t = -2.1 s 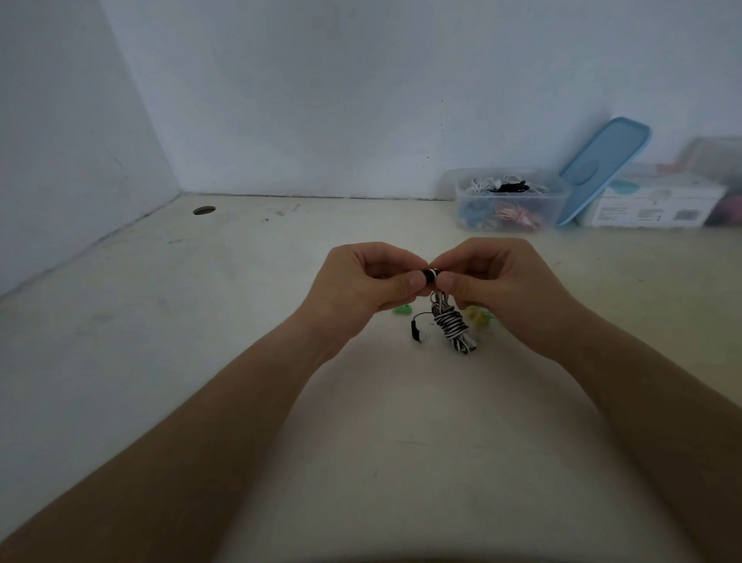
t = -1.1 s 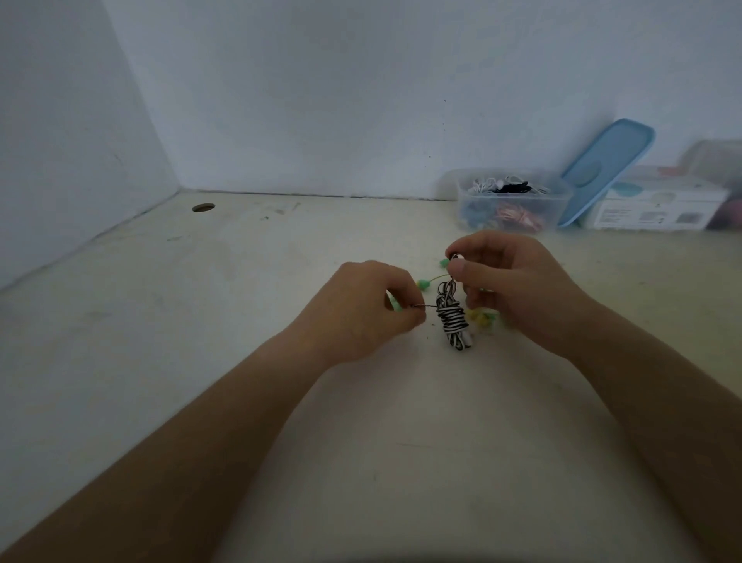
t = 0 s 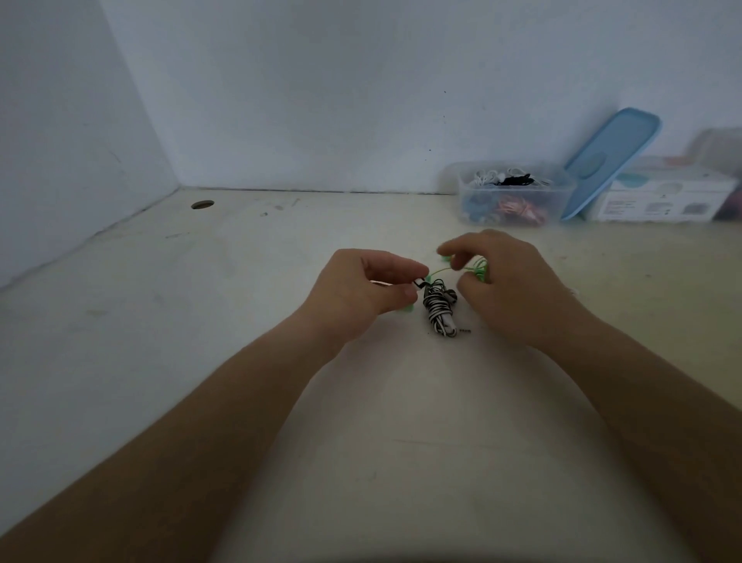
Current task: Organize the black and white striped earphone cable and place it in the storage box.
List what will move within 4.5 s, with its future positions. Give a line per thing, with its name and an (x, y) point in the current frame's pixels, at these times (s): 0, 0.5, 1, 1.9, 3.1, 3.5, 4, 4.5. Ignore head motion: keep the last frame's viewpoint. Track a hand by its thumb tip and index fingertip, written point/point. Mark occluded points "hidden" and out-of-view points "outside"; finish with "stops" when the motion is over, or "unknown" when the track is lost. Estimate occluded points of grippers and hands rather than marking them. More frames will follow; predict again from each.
black and white striped earphones: (441, 309) (441, 313) (444, 315) (444, 316) (447, 317) (446, 318) (447, 318) (452, 321)
black ear tip: hidden (363, 304) (379, 296) (411, 279) (417, 279) stops
left hand: (413, 294)/(423, 271) (358, 258)/(368, 252) (372, 284)/(373, 277) (405, 287)/(405, 273) (407, 284)/(414, 271) stops
right hand: (465, 276)/(436, 251) (422, 273)/(422, 267) (426, 272)/(422, 267) stops

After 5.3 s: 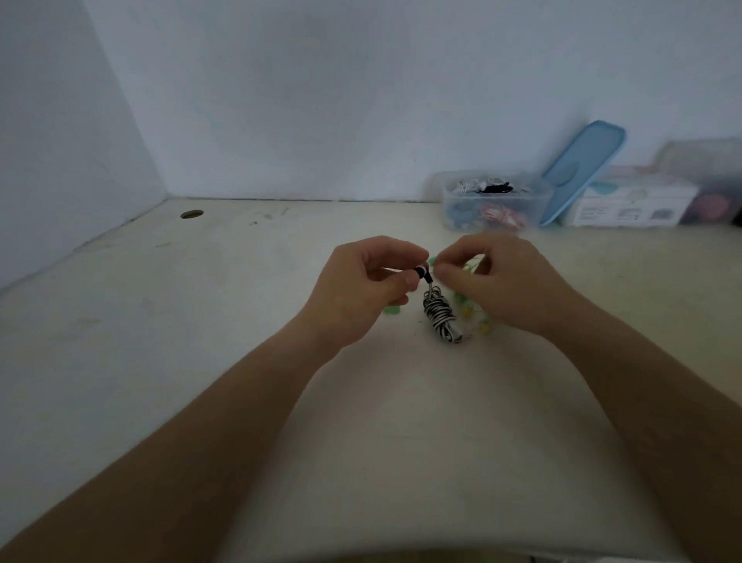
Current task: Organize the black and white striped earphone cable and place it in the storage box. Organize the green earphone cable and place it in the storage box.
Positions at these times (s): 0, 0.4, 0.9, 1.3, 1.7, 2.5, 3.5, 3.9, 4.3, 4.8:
black and white striped earphones: (441, 315) (456, 310) (500, 183) (523, 143) (509, 185) stops
green earphones with yellow details: (461, 298) (461, 298) (461, 298) (461, 298) (461, 298) (462, 285) (412, 275) (422, 282) (443, 293) (442, 294)
green ear tip: hidden hidden hidden hidden hidden (374, 297) hidden hidden (391, 257) (395, 257)
left hand: (411, 277)/(424, 256) (419, 263)/(430, 242) (479, 175)/(486, 160) (487, 158)/(499, 143) (479, 164)/(497, 155) (388, 250)/(401, 243) (376, 294)/(376, 292) (366, 275)/(369, 268) (386, 261)/(391, 250) (391, 264)/(394, 252)
right hand: (431, 265)/(435, 265) (429, 309)/(435, 291) (496, 168)/(497, 148) (519, 138)/(520, 123) (527, 152)/(512, 150) (483, 283)/(437, 279) (410, 267)/(399, 268) (412, 263)/(403, 262) (414, 254)/(407, 250) (413, 256)/(405, 251)

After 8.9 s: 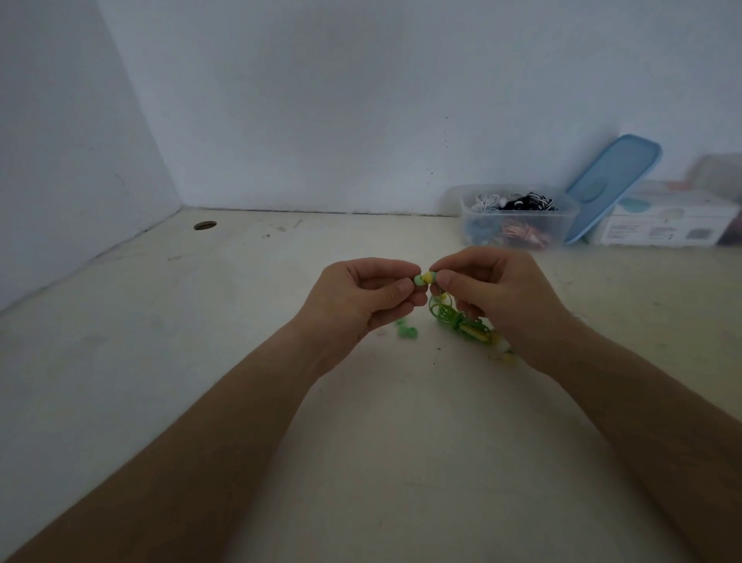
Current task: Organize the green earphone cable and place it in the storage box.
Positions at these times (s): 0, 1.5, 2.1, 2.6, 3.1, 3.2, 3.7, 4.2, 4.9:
green earphones with yellow details: (464, 325) (464, 326) (464, 326) (463, 325) (462, 326) (462, 325) (462, 326) (458, 323) (485, 328)
green ear tip: (419, 280) (423, 292) (426, 289) (426, 287) (428, 289) (428, 288) (428, 286) (414, 286) (451, 336)
left hand: (407, 289)/(418, 274) (418, 297)/(423, 283) (419, 297)/(426, 282) (417, 294)/(425, 281) (419, 295)/(425, 282) (417, 294)/(425, 281) (421, 293)/(426, 276) (408, 291)/(411, 275) (452, 345)/(461, 323)
right hand: (441, 277)/(432, 273) (436, 287)/(428, 283) (439, 285)/(429, 283) (438, 282)/(429, 280) (440, 286)/(430, 282) (442, 284)/(433, 279) (439, 282)/(432, 277) (438, 274)/(431, 271) (468, 251)/(463, 248)

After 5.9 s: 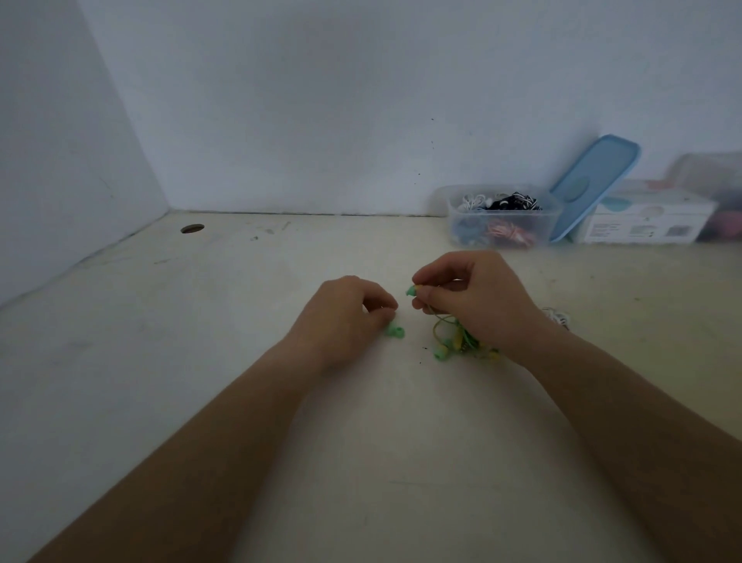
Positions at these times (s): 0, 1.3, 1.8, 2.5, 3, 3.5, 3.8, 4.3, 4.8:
green ear tip: hidden (391, 293) (399, 293) (404, 293) (406, 296) stops
left hand: (388, 306)/(398, 305) (380, 299)/(391, 283) (388, 296)/(399, 285) (400, 298)/(405, 284) (402, 302)/(406, 286) (403, 305)/(407, 290) (403, 303)/(408, 287) stops

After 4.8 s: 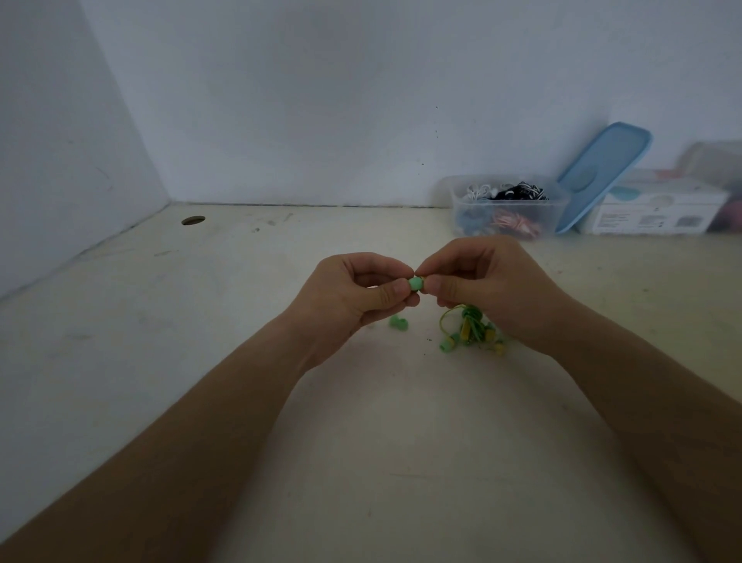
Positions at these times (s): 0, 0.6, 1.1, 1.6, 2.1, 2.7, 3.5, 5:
green earphones with yellow details: (471, 325) (471, 324) (471, 324) (472, 322) (472, 320) (473, 319) (475, 318) (495, 175)
green ear tip: (415, 283) (417, 281) (423, 274) (420, 274) (445, 237) (473, 223) hidden hidden
left hand: (410, 289)/(414, 276) (414, 285)/(415, 275) (418, 280)/(422, 270) (414, 280)/(420, 270) (411, 281)/(420, 277) (452, 333)/(463, 318) (444, 304)/(465, 305) (481, 185)/(493, 161)
right hand: (423, 285)/(418, 278) (425, 282)/(419, 273) (438, 276)/(425, 264) (432, 271)/(424, 266) (458, 239)/(454, 235) (480, 230)/(464, 205) (469, 269)/(480, 292) (513, 154)/(515, 144)

